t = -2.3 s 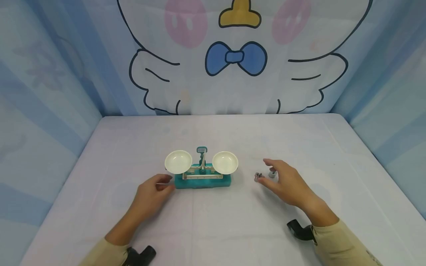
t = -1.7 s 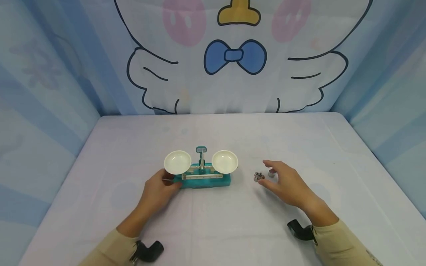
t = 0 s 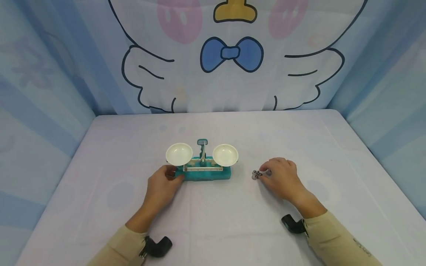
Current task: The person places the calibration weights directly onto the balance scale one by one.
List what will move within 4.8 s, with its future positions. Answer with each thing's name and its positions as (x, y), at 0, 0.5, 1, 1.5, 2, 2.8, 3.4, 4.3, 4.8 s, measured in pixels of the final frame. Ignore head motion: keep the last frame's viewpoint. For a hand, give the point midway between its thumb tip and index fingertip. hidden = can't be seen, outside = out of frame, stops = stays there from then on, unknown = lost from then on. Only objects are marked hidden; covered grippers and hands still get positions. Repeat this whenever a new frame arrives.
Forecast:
medium silver calibration weight: (259, 174) (259, 174) (260, 173) (261, 164) (248, 155) (243, 154) (230, 149) (221, 151) (220, 154)
right hand: (261, 174) (260, 176) (263, 172) (262, 163) (250, 155) (245, 152) (230, 149) (222, 150) (227, 146)

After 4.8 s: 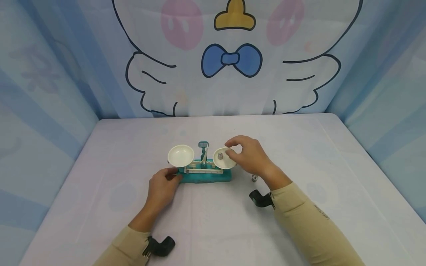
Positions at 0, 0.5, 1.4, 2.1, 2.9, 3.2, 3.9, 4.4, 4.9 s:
small silver calibration weight: (257, 174) (257, 174) (257, 174) (255, 173) (250, 159) (238, 152) (226, 153) stops
right hand: (227, 148) (244, 150) (259, 170) (258, 173) (252, 157) (240, 152) (227, 151) (227, 152) (236, 151)

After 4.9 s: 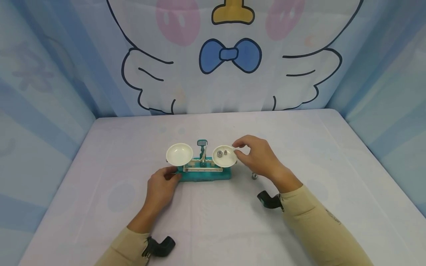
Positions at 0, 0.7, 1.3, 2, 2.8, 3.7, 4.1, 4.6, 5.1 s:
medium silver calibration weight: (254, 176) (254, 176) (254, 176) (254, 176) (255, 176) (256, 172) (253, 166) (240, 156) (230, 152)
right hand: (236, 149) (253, 164) (255, 175) (255, 175) (254, 176) (255, 173) (254, 166) (241, 157) (230, 152)

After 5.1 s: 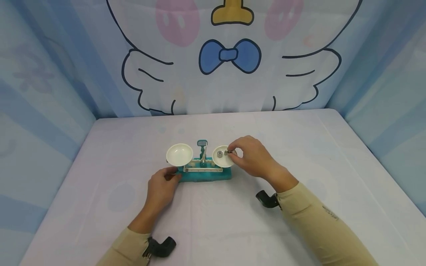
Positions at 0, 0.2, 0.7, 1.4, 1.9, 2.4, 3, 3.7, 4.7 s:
small silver calibration weight: (254, 171) (254, 171) (254, 171) (254, 171) (254, 171) (254, 171) (254, 169) (243, 160) (226, 156)
right hand: (230, 152) (229, 153) (227, 152) (249, 153) (255, 164) (254, 167) (254, 168) (245, 160) (227, 156)

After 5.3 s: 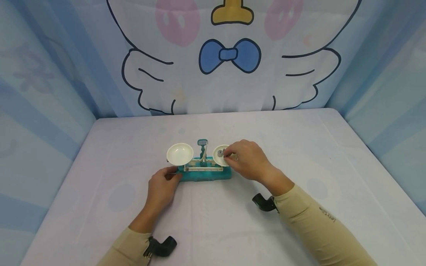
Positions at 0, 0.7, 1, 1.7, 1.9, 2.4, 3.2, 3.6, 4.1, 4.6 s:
large silver calibration weight: hidden hidden hidden hidden (269, 170) (269, 170) (269, 170) (264, 166) (237, 158) (191, 150)
right hand: (226, 157) (226, 155) (228, 154) (256, 153) (264, 157) (270, 165) (270, 169) (265, 166) (238, 158) (193, 150)

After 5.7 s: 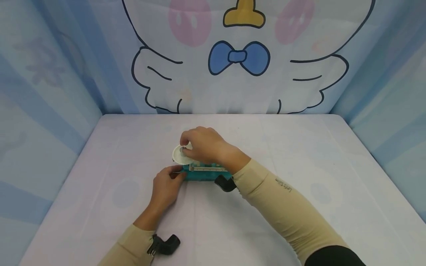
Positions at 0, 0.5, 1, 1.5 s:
right hand: (184, 148) (191, 143) (228, 138) (251, 156)

